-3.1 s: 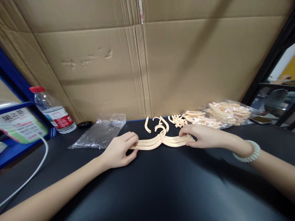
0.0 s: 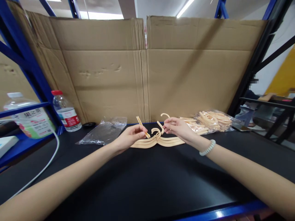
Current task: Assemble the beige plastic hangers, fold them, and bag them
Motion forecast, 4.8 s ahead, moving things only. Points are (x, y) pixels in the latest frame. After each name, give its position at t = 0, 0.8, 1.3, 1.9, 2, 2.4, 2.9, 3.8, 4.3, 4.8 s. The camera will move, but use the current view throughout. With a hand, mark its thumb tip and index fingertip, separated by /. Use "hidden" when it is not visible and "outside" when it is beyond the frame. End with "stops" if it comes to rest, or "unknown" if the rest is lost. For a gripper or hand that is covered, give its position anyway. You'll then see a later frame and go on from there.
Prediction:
beige hanger arm: (142, 127) (144, 143) (143, 149) (144, 150) (144, 151) (144, 154) (143, 147) (136, 143) (137, 145) (136, 147)
beige hanger hook: (166, 118) (170, 130) (164, 132) (164, 133) (163, 134) (164, 133) (165, 134) (147, 136) (152, 137) (152, 142)
beige hanger arm: (160, 125) (160, 125) (160, 125) (160, 125) (160, 125) (160, 125) (160, 125) (161, 126) (163, 128) (162, 131)
left hand: (148, 134)/(146, 134) (150, 146)/(145, 142) (150, 152)/(148, 150) (150, 151)/(149, 150) (151, 153)/(149, 151) (152, 155)/(151, 154) (155, 150)/(148, 146) (156, 150)/(152, 150) (158, 150)/(154, 150) (157, 154)/(154, 151)
right hand: (163, 124)/(164, 123) (164, 140)/(164, 141) (163, 142)/(164, 145) (162, 143)/(162, 145) (162, 143)/(162, 145) (161, 143)/(165, 147) (159, 147)/(163, 150) (161, 127)/(161, 129) (169, 130)/(167, 127) (161, 147)/(162, 138)

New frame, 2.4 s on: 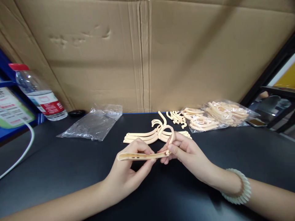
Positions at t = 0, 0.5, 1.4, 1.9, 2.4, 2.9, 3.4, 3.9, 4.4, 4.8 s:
beige hanger arm: (141, 157) (141, 147) (130, 144) (132, 146) (131, 147) (133, 150) (134, 150) (132, 148) (133, 145) (132, 129)
beige hanger hook: (171, 133) (173, 133) (147, 135) (154, 137) (154, 143) (151, 151) (150, 149) (153, 146) (156, 137) (159, 110)
beige hanger arm: (164, 118) (164, 118) (163, 118) (170, 123) (167, 128) (173, 135) (171, 136) (174, 142) (174, 139) (181, 132)
left hand: (152, 159)/(151, 159) (157, 153)/(148, 147) (159, 155)/(153, 152) (161, 154)/(155, 151) (160, 159)/(156, 154) (162, 163)/(160, 160) (163, 163)/(160, 161) (161, 162)/(155, 159) (162, 156)/(157, 153) (138, 134)/(136, 130)
right hand: (165, 144)/(170, 149) (163, 151)/(167, 153) (163, 119)/(163, 121) (177, 127)/(174, 122) (166, 150)/(166, 135) (164, 155)/(161, 146) (162, 157)/(161, 150) (159, 163)/(161, 157) (159, 159)/(161, 156) (180, 133)/(180, 130)

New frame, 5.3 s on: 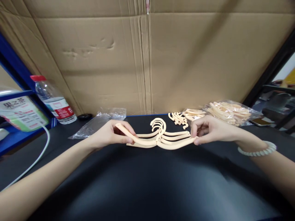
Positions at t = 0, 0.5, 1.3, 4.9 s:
stack of beige hangers: (159, 134) (159, 134) (160, 133) (156, 129)
beige folding hanger: (159, 140) (159, 140) (161, 138) (156, 134)
beige hanger arm: (136, 139) (141, 152) (145, 149) (138, 141)
beige hanger hook: (161, 123) (160, 131) (160, 130) (156, 125)
beige hanger arm: (177, 145) (178, 150) (175, 147) (173, 141)
left hand: (134, 142)/(134, 137) (138, 152)/(137, 152) (155, 168)/(153, 141) (151, 153)/(156, 141)
right hand: (194, 145)/(195, 139) (193, 148)/(197, 143) (168, 152)/(170, 132) (185, 120)/(178, 107)

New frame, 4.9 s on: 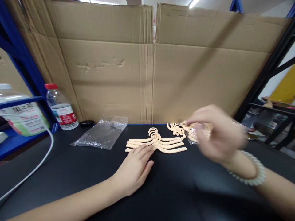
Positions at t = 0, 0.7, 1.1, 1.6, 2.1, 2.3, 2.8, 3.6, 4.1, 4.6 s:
beige folding hanger: (157, 144) (156, 138) stops
beige hanger arm: (140, 150) (141, 142) (142, 143) (143, 143) (143, 147) (142, 150) (142, 145) (139, 143) stops
beige hanger hook: (157, 136) (156, 131) (156, 131) (157, 132) (157, 134) (157, 134) (155, 123) (148, 121) (147, 124) (149, 130)
beige hanger arm: (172, 151) (169, 144) (170, 145) (170, 145) (170, 147) (170, 148) (168, 151) (166, 143) stops
beige notched hanger extension: hidden hidden hidden hidden (188, 129) (191, 123) (180, 126) (186, 133) (186, 135) (186, 136)
left hand: (152, 162)/(157, 151) (152, 160)/(154, 144) (147, 155)/(150, 143) (147, 155)/(151, 147) (146, 152)/(152, 146) (145, 150)/(151, 148) (142, 146)/(149, 140) (141, 144)/(145, 140) stops
right hand: (184, 134)/(178, 122) (157, 156)/(160, 136) (186, 128)/(182, 128) (183, 133)/(176, 130) (186, 128)/(182, 128) (190, 124)/(186, 122) (183, 133)/(181, 131) (183, 136)/(184, 139) (180, 138)/(183, 141) (179, 140)/(182, 142)

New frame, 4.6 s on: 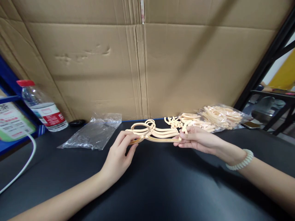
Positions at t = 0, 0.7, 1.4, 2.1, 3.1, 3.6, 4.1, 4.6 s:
beige hanger arm: (134, 141) (134, 141) (132, 142) (127, 141) (136, 155) (136, 156) stops
beige hanger hook: (143, 126) (142, 127) (142, 114) (137, 115) (149, 140) stops
beige hanger arm: (163, 140) (162, 139) (161, 136) (158, 134) (168, 153) stops
beige notched hanger extension: (185, 130) (186, 128) (186, 128) (188, 129) (196, 150) stops
left hand: (135, 142)/(140, 139) (135, 142)/(140, 139) (136, 142)/(141, 137) (133, 140)/(136, 133) (139, 156)/(140, 157) (140, 153)/(142, 150) (137, 146)/(138, 136) (131, 139)/(132, 135)
right hand: (177, 135)/(181, 137) (177, 134)/(181, 134) (176, 132)/(181, 133) (187, 130)/(188, 128) (199, 147)/(199, 148) (191, 138)/(192, 141) (180, 139)/(170, 136) (189, 124)/(185, 125)

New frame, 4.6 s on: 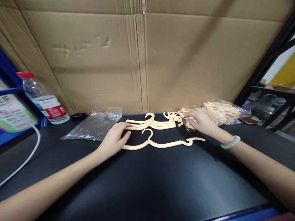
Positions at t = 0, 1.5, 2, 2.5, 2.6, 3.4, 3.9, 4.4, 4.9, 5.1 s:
beige folding hanger: (150, 125) (148, 124) (142, 110) (148, 118) (147, 119) (149, 122) (149, 123) (150, 125) (149, 123) (148, 119)
beige notched hanger extension: hidden (189, 111) (188, 112) (189, 108) (191, 110) (186, 117) (186, 117) (186, 115) (187, 114) (189, 112)
right hand: (188, 118)/(184, 120) (190, 110)/(186, 113) (187, 109)/(183, 113) (182, 119)/(183, 115) (182, 121)/(184, 119) (180, 123)/(183, 125) (180, 124)/(183, 126) (179, 123)/(183, 124) (178, 123)/(182, 123) (178, 122)/(184, 121)

